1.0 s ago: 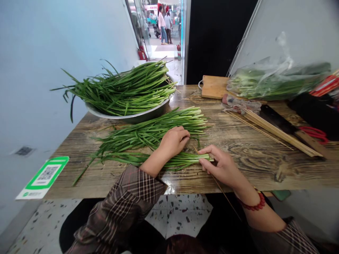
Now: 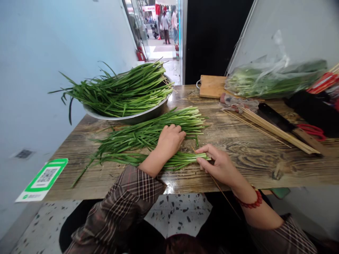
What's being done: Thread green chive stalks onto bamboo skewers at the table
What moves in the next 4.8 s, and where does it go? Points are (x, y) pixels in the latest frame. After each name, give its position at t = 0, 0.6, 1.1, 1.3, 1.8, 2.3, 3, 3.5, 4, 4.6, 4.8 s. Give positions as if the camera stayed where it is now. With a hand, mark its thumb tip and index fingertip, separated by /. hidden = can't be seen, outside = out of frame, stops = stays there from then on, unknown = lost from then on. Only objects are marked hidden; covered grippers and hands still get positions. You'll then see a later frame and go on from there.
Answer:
bamboo skewer: (217, 184) (216, 180) (219, 179) (220, 179) (219, 179) (220, 180) (219, 179) (220, 179) (218, 177) (219, 182) (219, 183)
small bunch of green chive stalks: (169, 162) (171, 156) (175, 156) (175, 156) (175, 155) (175, 155) (174, 157) (177, 156) (184, 154) (174, 157) (175, 157)
single green chive stalk: hidden (183, 137) (189, 137) (189, 137) (188, 138) (189, 140) (187, 137) (189, 138) (190, 145) hidden hidden
left hand: (184, 137)/(182, 139) (186, 135)/(187, 137) (192, 138)/(194, 140) (192, 137)/(192, 143) (192, 136)/(189, 138) (193, 137)/(190, 140) (189, 136)/(191, 137) (190, 137)/(192, 139) (193, 140)/(196, 141) (187, 133)/(191, 132) (190, 135)/(192, 134)
right hand: (198, 159)/(197, 155) (201, 150)/(200, 146) (201, 148)/(198, 142) (201, 148)/(197, 142) (201, 148)/(198, 142) (201, 148)/(198, 142) (201, 149)/(197, 143) (201, 148)/(198, 142) (202, 147)/(202, 131) (200, 149)/(200, 145) (200, 150)/(200, 146)

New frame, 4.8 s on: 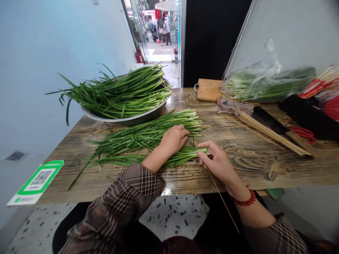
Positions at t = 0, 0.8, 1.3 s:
left hand: (187, 137)/(190, 136) (187, 137)/(190, 137) (192, 140)/(196, 140)

